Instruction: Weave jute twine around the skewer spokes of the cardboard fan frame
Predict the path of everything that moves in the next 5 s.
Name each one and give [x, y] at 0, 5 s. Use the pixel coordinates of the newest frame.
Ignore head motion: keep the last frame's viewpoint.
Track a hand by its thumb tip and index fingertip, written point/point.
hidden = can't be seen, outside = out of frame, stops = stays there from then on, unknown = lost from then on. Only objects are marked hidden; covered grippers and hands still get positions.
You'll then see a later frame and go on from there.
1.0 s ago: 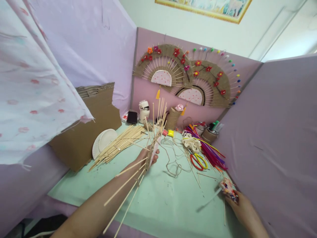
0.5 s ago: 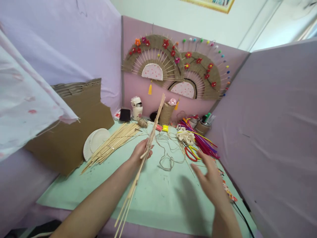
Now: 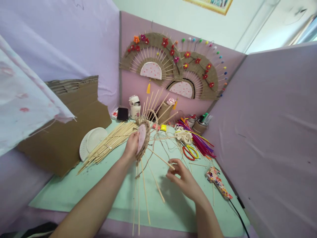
cardboard fan frame with skewer spokes: [142, 139] [156, 153]
strand of jute twine: [158, 141] [164, 156]
left hand: [139, 131]/[140, 133] [159, 145]/[160, 152]
right hand: [168, 173]/[169, 163] [175, 154]/[168, 152]

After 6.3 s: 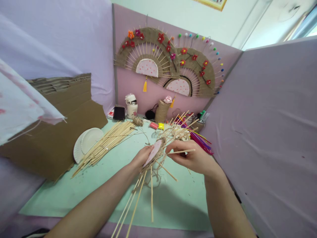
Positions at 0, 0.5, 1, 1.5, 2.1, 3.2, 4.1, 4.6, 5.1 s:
cardboard fan frame with skewer spokes: [154, 153] [150, 146] [149, 144] [148, 142] [144, 138] [147, 139] [148, 138] [150, 139] [149, 140]
floral-patterned hot glue gun: hidden [214, 175] [214, 175] [214, 175] [214, 175] [214, 175] [214, 175] [215, 172] [230, 163]
strand of jute twine: [163, 156] [164, 152] [164, 155] [170, 155] [170, 151] [173, 147] [178, 155] stops
left hand: [157, 144]/[158, 150] [148, 140]/[149, 142] [147, 137]/[146, 140] [144, 136]/[142, 136] [143, 135]/[142, 133] [147, 140]/[147, 135] [148, 140]/[148, 134] [151, 142]/[150, 137] [151, 142]/[151, 137]
right hand: [171, 155]/[167, 154] [176, 148]/[175, 145] [175, 147]/[172, 147] [177, 146]/[172, 146] [181, 143]/[174, 146] [191, 141]/[187, 144] [225, 164]/[225, 163] [211, 177]/[215, 171] [228, 167]/[224, 165]

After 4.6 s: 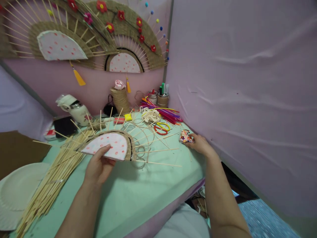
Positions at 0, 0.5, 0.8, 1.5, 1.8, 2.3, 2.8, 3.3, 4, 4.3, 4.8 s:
floral-patterned hot glue gun: [187, 138] [192, 127] [185, 127] [157, 131] [154, 132] [153, 133] [153, 133] [151, 134] [185, 137] [181, 140] [177, 149]
strand of jute twine: [143, 143] [143, 143] [143, 143] [143, 143] [143, 143] [143, 143] [143, 143] [143, 143] [143, 143] [143, 143] [150, 138]
left hand: [111, 147]/[108, 142] [112, 146]/[109, 142] [114, 147]/[110, 141] [116, 148]/[113, 142] [118, 148]/[114, 143] [117, 148]/[114, 143] [117, 149]/[115, 143] [117, 149]/[114, 144] [112, 147]/[108, 141] [110, 147]/[106, 143] [112, 149]/[109, 143]
right hand: [185, 143]/[188, 136] [192, 130]/[190, 130] [182, 133]/[182, 135] [155, 136]/[162, 142] [154, 136]/[167, 144] [154, 137]/[167, 146] [154, 137]/[168, 147] [154, 137]/[167, 146] [184, 139]/[187, 139] [185, 137]/[184, 131] [152, 133]/[155, 127]

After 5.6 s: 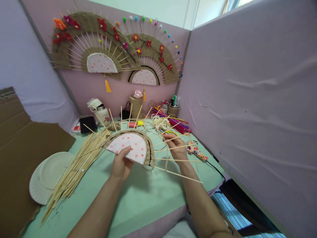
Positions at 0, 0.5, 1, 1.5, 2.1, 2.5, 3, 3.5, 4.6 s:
cardboard fan frame with skewer spokes: [130, 145] [127, 145] [130, 146] [129, 146] [129, 146] [129, 146] [129, 146] [128, 146] [124, 140]
left hand: [131, 147]/[129, 143] [131, 145]/[128, 141] [134, 147]/[130, 140] [134, 147]/[129, 140] [134, 147]/[130, 141] [133, 147]/[129, 141] [134, 147]/[130, 140] [132, 146]/[129, 141] [122, 142]/[125, 136]
right hand: [165, 139]/[164, 137] [197, 126]/[197, 125] [159, 131]/[163, 136] [159, 133]/[160, 138] [159, 134]/[160, 138] [159, 132]/[159, 137] [159, 136]/[160, 138] [163, 131]/[159, 133] [194, 150]/[195, 144]

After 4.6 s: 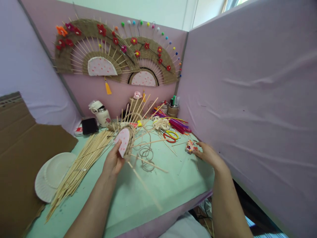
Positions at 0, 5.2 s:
cardboard fan frame with skewer spokes: [124, 141] [126, 150]
left hand: [122, 142]/[124, 136] [127, 145]/[129, 140]
right hand: [193, 150]/[194, 144] [194, 153]/[195, 151]

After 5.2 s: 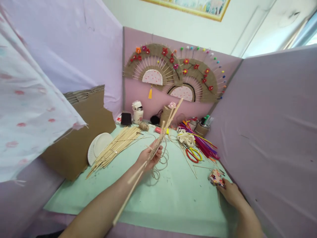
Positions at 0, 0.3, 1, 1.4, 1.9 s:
cardboard fan frame with skewer spokes: [155, 149] [153, 145] [148, 138] [148, 136] [154, 141]
floral-patterned hot glue gun: [217, 178] [225, 176] stops
strand of jute twine: [160, 165] [160, 165] [181, 168] [186, 170] [173, 166]
right hand: [218, 183]/[220, 182] [205, 169]/[208, 159] [197, 176]/[195, 172] [209, 174]/[206, 173] [175, 177]/[172, 179]

